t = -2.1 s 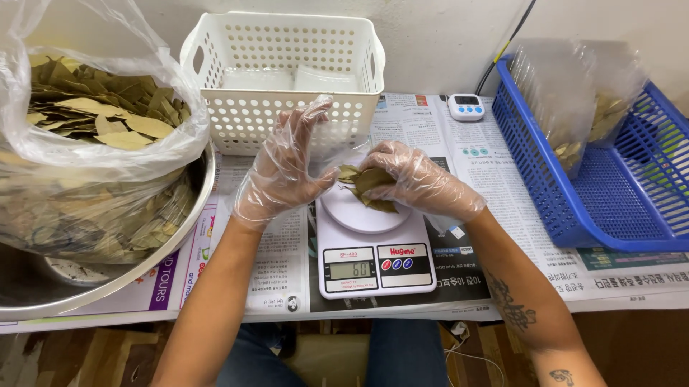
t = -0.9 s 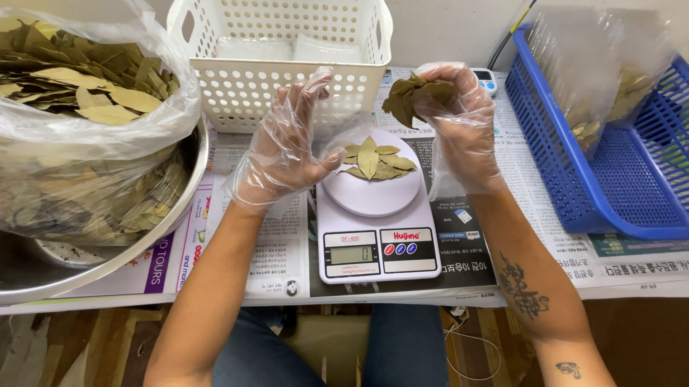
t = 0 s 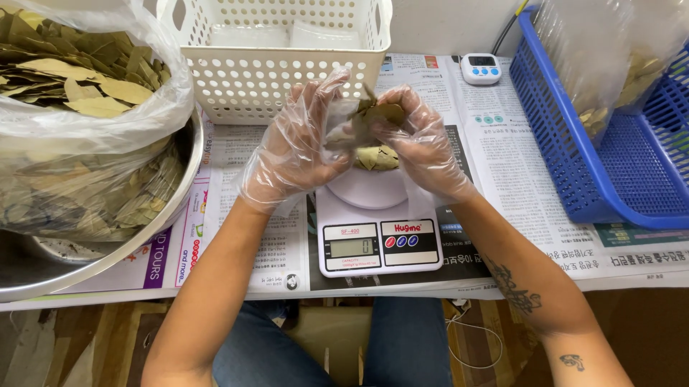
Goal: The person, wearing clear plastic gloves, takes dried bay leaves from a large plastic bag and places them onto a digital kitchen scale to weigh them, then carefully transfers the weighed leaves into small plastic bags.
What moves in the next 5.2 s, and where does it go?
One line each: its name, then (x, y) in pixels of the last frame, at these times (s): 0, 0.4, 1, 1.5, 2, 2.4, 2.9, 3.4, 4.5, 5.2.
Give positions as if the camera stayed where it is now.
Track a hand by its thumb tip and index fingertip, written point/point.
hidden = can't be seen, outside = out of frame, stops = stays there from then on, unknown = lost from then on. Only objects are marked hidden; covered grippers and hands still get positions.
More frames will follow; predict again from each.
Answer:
small clear plastic bag: (344, 124) (340, 122) (347, 126) (349, 126) (345, 128) (342, 123) (331, 110) (321, 104) (324, 106) (329, 108)
handful of dried bay leaves: (374, 116) (372, 109) (368, 110) (359, 126) (351, 133) (340, 131) (327, 116) (319, 108) (322, 109) (327, 113)
left hand: (354, 156)/(351, 71) (351, 151)/(337, 72) (352, 154)/(338, 80) (348, 161)/(349, 82) (349, 156)/(343, 78) (354, 146)/(327, 71) (336, 125)/(293, 69) (329, 114)/(299, 51) (332, 115)/(307, 49) (338, 129)/(322, 59)
right hand: (369, 125)/(376, 106) (375, 115)/(376, 104) (357, 116)/(369, 89) (356, 117)/(372, 113) (364, 125)/(374, 118) (376, 118)/(377, 108) (417, 82)/(412, 96) (403, 111)/(382, 110) (387, 109)/(366, 112) (377, 125)/(370, 120)

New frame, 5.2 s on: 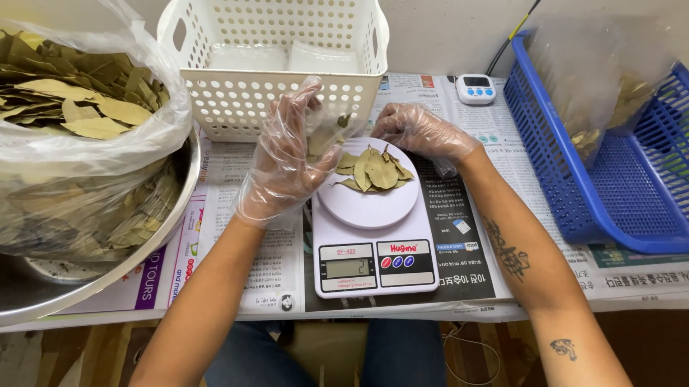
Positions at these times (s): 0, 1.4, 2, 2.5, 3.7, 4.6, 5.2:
small clear plastic bag: (329, 129) (325, 152) (233, 189) (41, 159) (74, 141) (119, 150) (94, 163)
handful of dried bay leaves: (327, 134) (321, 159) (233, 199) (44, 167) (76, 147) (115, 151) (94, 163)
left hand: (338, 149)/(323, 83) (350, 185)/(338, 102) (263, 228)/(222, 150) (72, 195)/(33, 135) (56, 193)/(39, 161) (120, 187)/(98, 160) (117, 188)/(93, 148)
right hand: (376, 144)/(369, 138) (346, 155)/(353, 144) (279, 178)/(267, 159) (77, 106)/(86, 133) (95, 81)/(102, 86) (161, 92)/(153, 108) (236, 83)/(236, 75)

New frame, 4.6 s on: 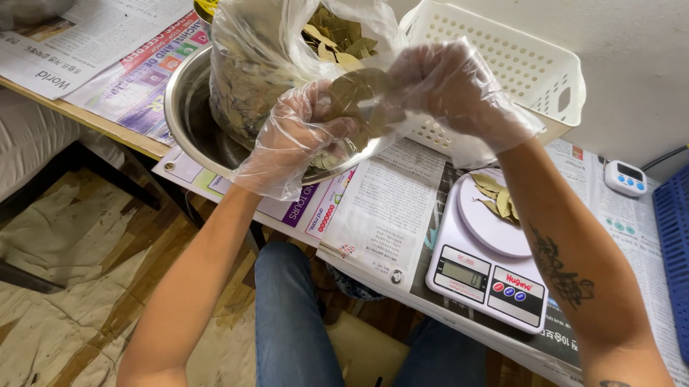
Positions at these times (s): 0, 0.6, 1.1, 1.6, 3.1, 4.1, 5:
small clear plastic bag: (364, 101) (358, 103) (494, 152) (522, 153) (504, 153) (525, 167) (518, 178)
handful of dried bay leaves: (361, 101) (358, 103) (492, 154) (520, 155) (503, 154) (522, 168) (515, 179)
left hand: (357, 127)/(352, 102) (362, 126)/(360, 92) (488, 171)/(496, 143) (524, 168)/(526, 144) (508, 165)/(502, 145) (517, 187)/(526, 154) (536, 184)/(535, 167)
right hand: (410, 73)/(400, 82) (494, 88)/(497, 82) (543, 181)/(544, 168) (519, 213)/(532, 192) (545, 194)/(541, 195) (564, 170)/(585, 169) (547, 173)/(547, 162)

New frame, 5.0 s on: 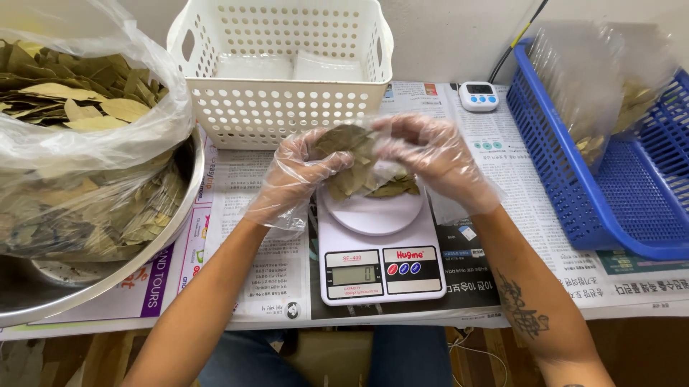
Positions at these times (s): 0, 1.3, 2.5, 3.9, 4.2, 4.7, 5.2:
small clear plastic bag: (351, 157) (371, 143) (341, 154) hidden (485, 181) outside outside
handful of dried bay leaves: (349, 159) (369, 144) (336, 161) hidden (460, 179) outside (677, 120)
left hand: (367, 157)/(362, 138) (356, 154)/(340, 150) (352, 191)/(368, 151) (392, 196)/(399, 177) (484, 204)/(493, 182) outside (662, 66)/(652, 72)
right hand: (372, 141)/(372, 128) (397, 118)/(409, 100) (326, 194)/(331, 126) (353, 207)/(345, 155) (460, 218)/(491, 148) outside outside

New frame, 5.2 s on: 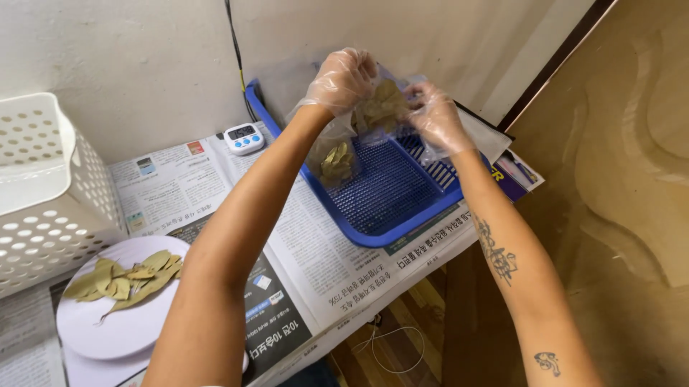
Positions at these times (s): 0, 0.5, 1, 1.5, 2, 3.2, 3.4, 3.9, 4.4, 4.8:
small clear plastic bag: (380, 103) (370, 103) hidden hidden hidden (352, 98) stops
handful of dried bay leaves: (380, 108) (370, 104) hidden hidden hidden (355, 107) stops
left hand: (351, 70)/(350, 75) (364, 92)/(362, 72) (352, 73)/(342, 47) (357, 60)/(341, 40) (352, 65)/(338, 43) (327, 130)/(302, 70) (339, 107)/(323, 69) (325, 147)/(316, 77) (298, 123)/(309, 81) (325, 149)/(313, 67)
right hand: (396, 115)/(403, 94) (369, 148)/(368, 130) (343, 129)/(358, 126) (346, 120)/(355, 119) (350, 111)/(362, 108) (363, 146)/(374, 135) (369, 165)/(366, 141) (319, 189)/(345, 149) (326, 175)/(349, 139) (316, 172)/(346, 143)

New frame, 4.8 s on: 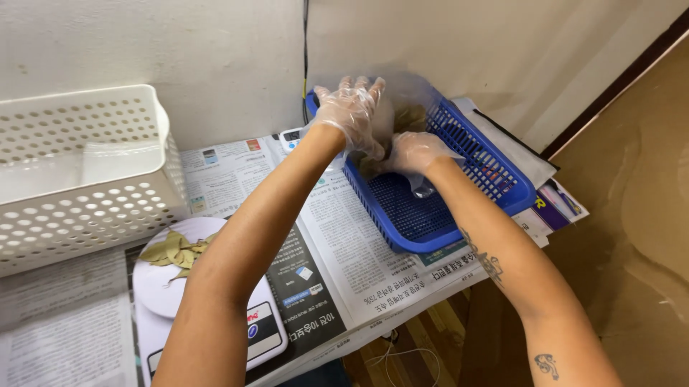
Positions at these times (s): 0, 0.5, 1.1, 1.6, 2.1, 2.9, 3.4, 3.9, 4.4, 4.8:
small clear plastic bag: hidden hidden hidden hidden hidden hidden (118, 147) (99, 153) (38, 98) (33, 161)
left hand: (383, 155)/(381, 82) (383, 171)/(382, 107) (375, 139)/(375, 89) (381, 126)/(374, 96) (214, 128)/(196, 120) (97, 167)/(87, 166) (87, 160)/(99, 143) (82, 166)/(94, 155) outside outside
right hand: (370, 176)/(398, 153) (416, 133)/(408, 116) (409, 141)/(399, 115) (413, 122)/(397, 106) (389, 93)/(365, 78) (130, 148)/(147, 130) (153, 155)/(138, 128) (118, 156)/(114, 147) (98, 47)/(98, 55) (110, 141)/(122, 137)

